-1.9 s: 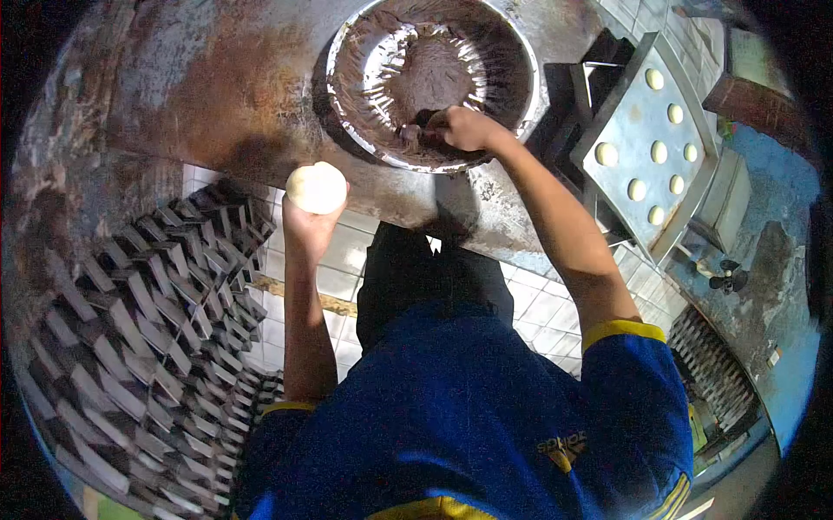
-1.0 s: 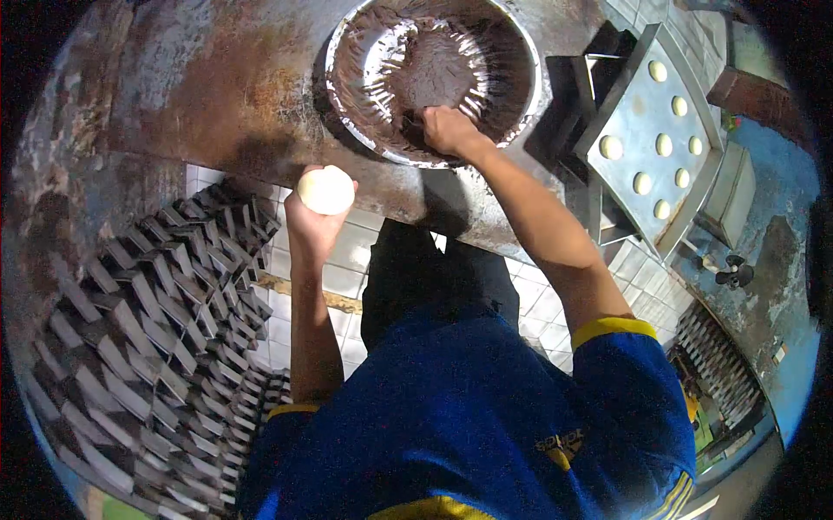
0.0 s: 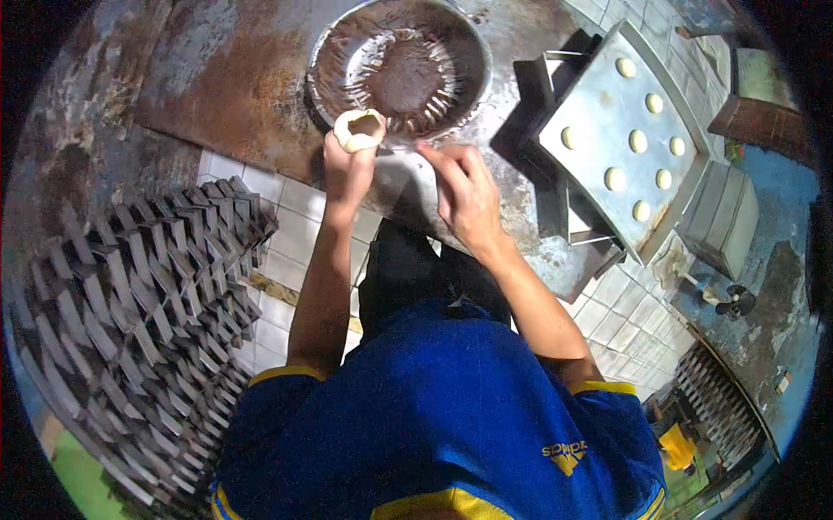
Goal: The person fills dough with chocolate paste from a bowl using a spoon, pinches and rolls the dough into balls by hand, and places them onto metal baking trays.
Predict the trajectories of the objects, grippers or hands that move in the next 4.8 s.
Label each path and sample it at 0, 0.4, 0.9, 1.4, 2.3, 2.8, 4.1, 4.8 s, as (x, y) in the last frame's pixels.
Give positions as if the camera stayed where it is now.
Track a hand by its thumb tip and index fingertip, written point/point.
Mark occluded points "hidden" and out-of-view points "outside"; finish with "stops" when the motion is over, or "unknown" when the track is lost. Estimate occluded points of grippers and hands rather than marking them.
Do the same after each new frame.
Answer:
metal spoon: (406, 146) (469, 183) (515, 214) stops
pale dough ball: (359, 130) (481, 185) (590, 231) (616, 251) (618, 241) (623, 237) (695, 306) (672, 178)
left hand: (381, 127)/(372, 120) (501, 205)/(491, 182) (590, 242)/(592, 219) (613, 240)/(612, 221) (624, 240)/(619, 227) (628, 226)/(621, 205) (710, 313)/(728, 285) (667, 184)/(676, 152)
right hand: (443, 183)/(424, 145) (516, 217)/(520, 179) (612, 244)/(604, 217) (635, 263)/(635, 242) (635, 247)/(632, 220) (636, 248)/(643, 227) (702, 312)/(692, 250) (672, 190)/(678, 165)

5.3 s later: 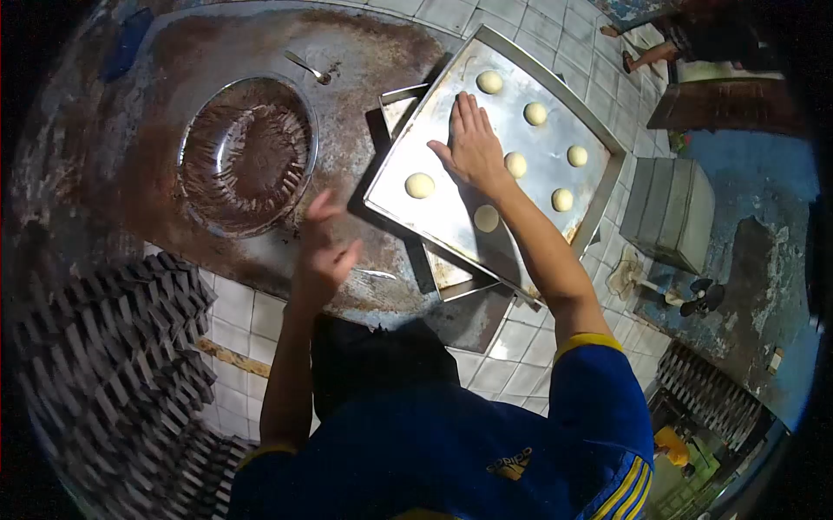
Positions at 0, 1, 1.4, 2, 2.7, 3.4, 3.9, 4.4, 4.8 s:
metal baking tray: (501, 166) (531, 190) (612, 308) (548, 265) (553, 261) (546, 273) stops
pale dough ball: (534, 247) (554, 261) (554, 261) (554, 261) (554, 261) hidden hidden hidden hidden
pale dough ball: hidden hidden (495, 216) (495, 216) (495, 216) (496, 213) (470, 284) (420, 390) (485, 346)
pale dough ball: hidden hidden (495, 197) (495, 197) (495, 197) (495, 197) (494, 190) (494, 182) (475, 198)
left hand: (353, 241)/(325, 190) (412, 242)/(422, 203) (559, 358)/(559, 329) (520, 358)/(515, 347) (520, 357)/(513, 348) (408, 306)/(414, 294) (469, 271)/(474, 263) (489, 244)/(479, 216) (501, 360)/(495, 357)
right hand: (432, 141)/(458, 101) (502, 326)/(464, 330) (583, 369)/(586, 365) (540, 309)/(542, 308) (551, 294)/(553, 290) (489, 217)/(505, 217) (455, 313)/(466, 295) (425, 421)/(426, 399) (474, 388)/(487, 364)

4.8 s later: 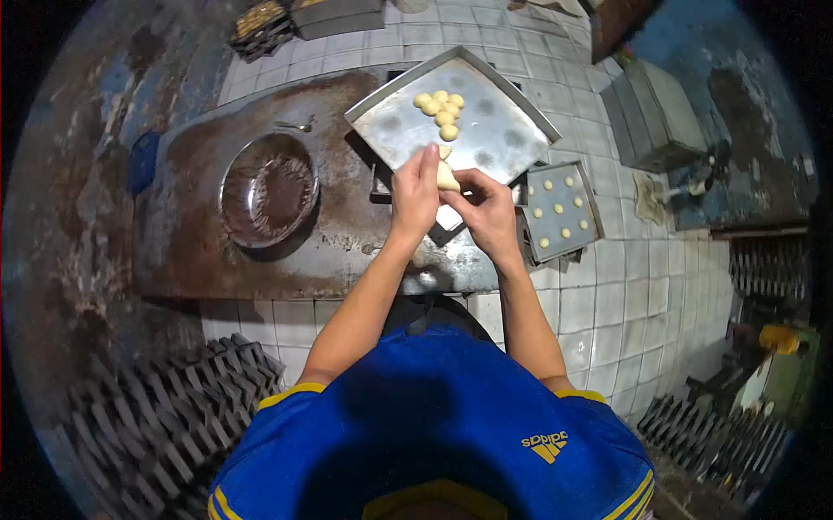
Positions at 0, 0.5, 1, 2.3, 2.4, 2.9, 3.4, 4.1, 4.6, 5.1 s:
metal spoon: (390, 208) (374, 223) (359, 238) (300, 217) (295, 230) (303, 222) (232, 237) (325, 231) (385, 259) (385, 259)
pale dough ball: (445, 177) (309, 185) (287, 226) (243, 263) (243, 263) (236, 266) (228, 248) (283, 235) (315, 225) (259, 217)
left hand: (430, 145)/(446, 169) (255, 159)/(279, 169) (285, 234)/(275, 213) (240, 261)/(237, 254) (240, 261)/(237, 253) (234, 265)/(230, 257) (227, 244)/(221, 240) (293, 229)/(285, 227) (327, 247)/(328, 230) (244, 241)/(262, 218)
right hand: (443, 195)/(446, 179) (282, 146)/(288, 153) (338, 222)/(354, 216) (294, 211)/(296, 212) (292, 211)/(293, 215) (294, 222)/(298, 220) (225, 229)/(218, 227) (330, 239)/(318, 231) (307, 244)/(299, 210) (226, 252)/(238, 196)

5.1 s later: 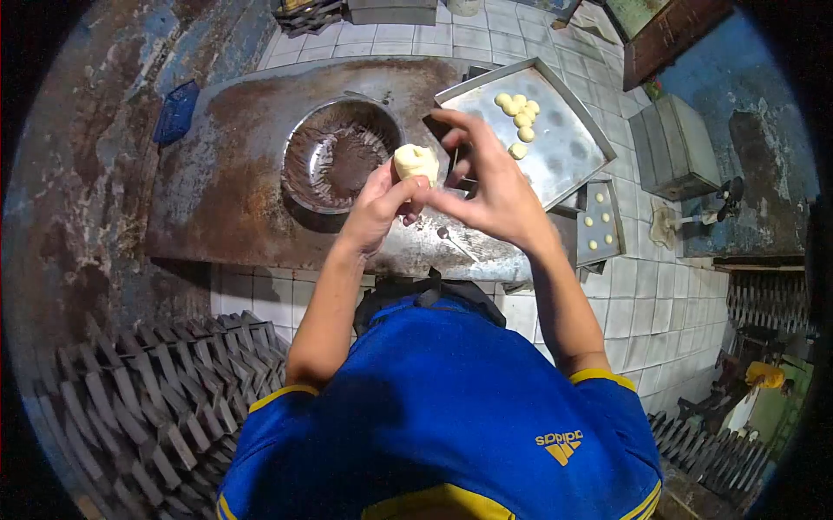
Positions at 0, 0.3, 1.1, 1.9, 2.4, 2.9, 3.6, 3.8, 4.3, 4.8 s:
pale dough ball: (415, 164) (370, 184) (344, 149) (503, 141) (520, 151) (473, 111) stops
pale dough ball: (518, 151) (518, 151) (518, 151) (518, 151) (518, 151) (518, 151) (518, 151) (516, 148) (461, 125) (380, 133)
left hand: (423, 180)/(432, 163) (349, 185)/(370, 171) (311, 150)/(304, 129) (554, 124)/(552, 91) (542, 148)/(533, 117) (466, 160)/(445, 116) (447, 226)/(422, 202) (452, 213)/(434, 193) (439, 101)/(458, 122) (332, 101)/(359, 107)
right hand: (430, 181)/(441, 128) (356, 203)/(356, 169) (335, 156)/(329, 141) (517, 131)/(511, 107) (539, 132)/(536, 116) (473, 113)/(472, 99) (481, 103)/(475, 98) (514, 144)/(514, 142) (464, 115)/(464, 115) (368, 92)/(367, 111)

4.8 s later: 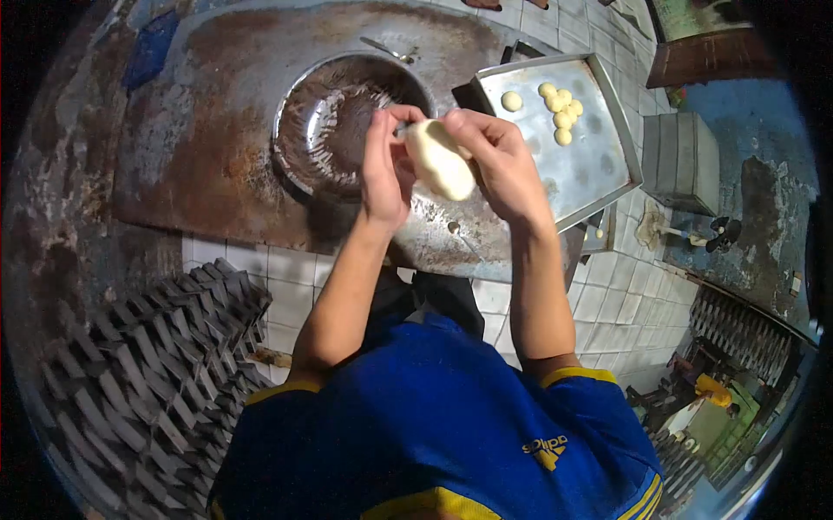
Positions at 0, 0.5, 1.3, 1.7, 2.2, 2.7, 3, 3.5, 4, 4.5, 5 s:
metal spoon: (463, 238) (458, 235) (367, 158) (366, 176) (299, 179) (433, 222) (436, 224) stops
pale dough ball: (440, 160) (359, 204) (311, 224) (295, 214) (292, 186) (332, 196) (371, 208) (376, 197) (379, 203) (414, 174) (600, 198)
left hand: (382, 106)/(423, 125) (366, 210)/(355, 190) (324, 227)/(322, 220) (308, 220)/(301, 211) (312, 190)/(297, 173) (348, 200)/(344, 192) (387, 237)/(388, 209) (386, 211)/(392, 193) (377, 231)/(391, 189) (414, 177)/(418, 148) (668, 239)/(677, 204)
right hand: (449, 116)/(431, 129) (461, 237)/(468, 234) (378, 158)/(372, 156) (376, 171)/(372, 176) (343, 194)/(306, 177) (439, 231)/(444, 225) (368, 252)/(361, 182) (396, 234)/(397, 175) (386, 238)/(385, 201) (443, 191)/(439, 165) (613, 206)/(624, 154)

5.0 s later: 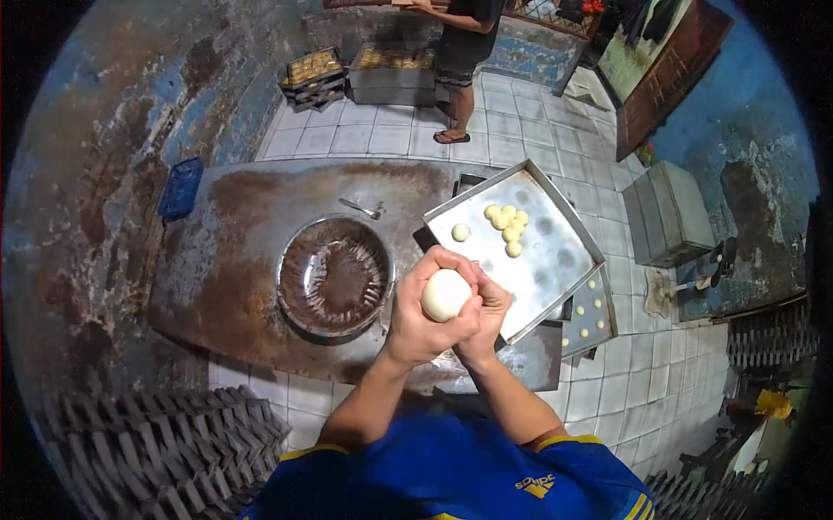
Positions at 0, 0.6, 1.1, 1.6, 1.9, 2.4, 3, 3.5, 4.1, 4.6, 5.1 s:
metal spoon: (415, 352) (415, 352) (415, 352) (415, 352) (413, 348) (410, 342) (406, 334) (354, 300) (369, 302) (367, 301) (322, 318)
pale dough ball: (446, 295) (499, 301) (483, 265) stops
pale dough ball: (513, 248) (513, 248) (513, 248) (513, 249) (499, 257) (419, 270) (358, 334) (290, 357) (291, 361) (302, 361) (303, 342)
left hand: (477, 305)/(467, 277) (515, 305)/(506, 275) (470, 309)/(446, 270) (434, 348)/(409, 324) (452, 275)/(450, 268) (381, 249)/(405, 269) (351, 343)/(340, 321) (291, 354)/(286, 348) (290, 358)/(288, 350) (301, 359)/(294, 349) (299, 342)/(290, 332)
right hand: (441, 297)/(453, 257) (516, 307)/(515, 276) (481, 271)/(479, 248) (517, 240)/(527, 236) (502, 257)/(499, 252) (402, 264)/(409, 265) (397, 333)/(413, 330) (357, 297)/(350, 292) (365, 294)/(360, 299) (366, 295)/(360, 293) (319, 313)/(319, 315)

